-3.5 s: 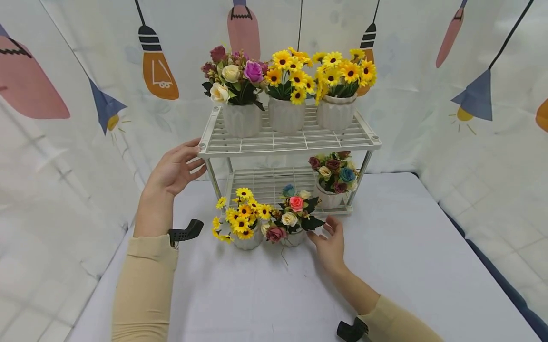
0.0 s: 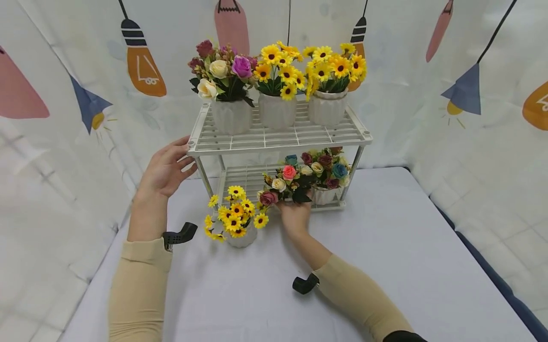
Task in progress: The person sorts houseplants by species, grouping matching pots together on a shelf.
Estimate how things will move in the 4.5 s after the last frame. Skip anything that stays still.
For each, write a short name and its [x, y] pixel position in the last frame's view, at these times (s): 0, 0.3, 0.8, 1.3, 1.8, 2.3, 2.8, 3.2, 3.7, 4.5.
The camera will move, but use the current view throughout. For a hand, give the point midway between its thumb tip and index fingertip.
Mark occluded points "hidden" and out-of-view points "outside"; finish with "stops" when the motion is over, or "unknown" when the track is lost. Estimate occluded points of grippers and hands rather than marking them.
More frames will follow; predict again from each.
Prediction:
white pot of yellow sunflowers: [238, 219] [238, 219] [238, 219] [238, 219] [238, 219] [238, 220] [238, 220] [239, 220] [247, 211] [248, 188]
right hand: [279, 190] [277, 183] [280, 192] [270, 219] [242, 234] [231, 230] [229, 228] [231, 228] [237, 219] [235, 196]

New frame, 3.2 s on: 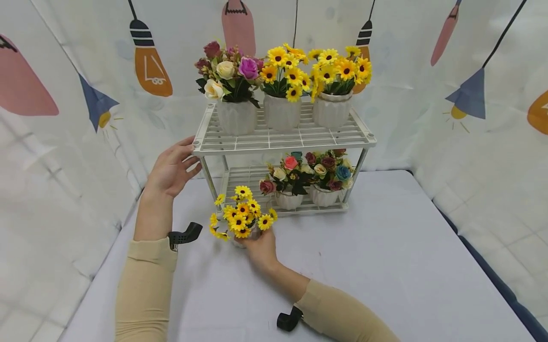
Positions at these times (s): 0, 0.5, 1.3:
white pot of yellow sunflowers: [242, 219] [251, 211] [251, 188]
right hand: [234, 227] [240, 219] [239, 196]

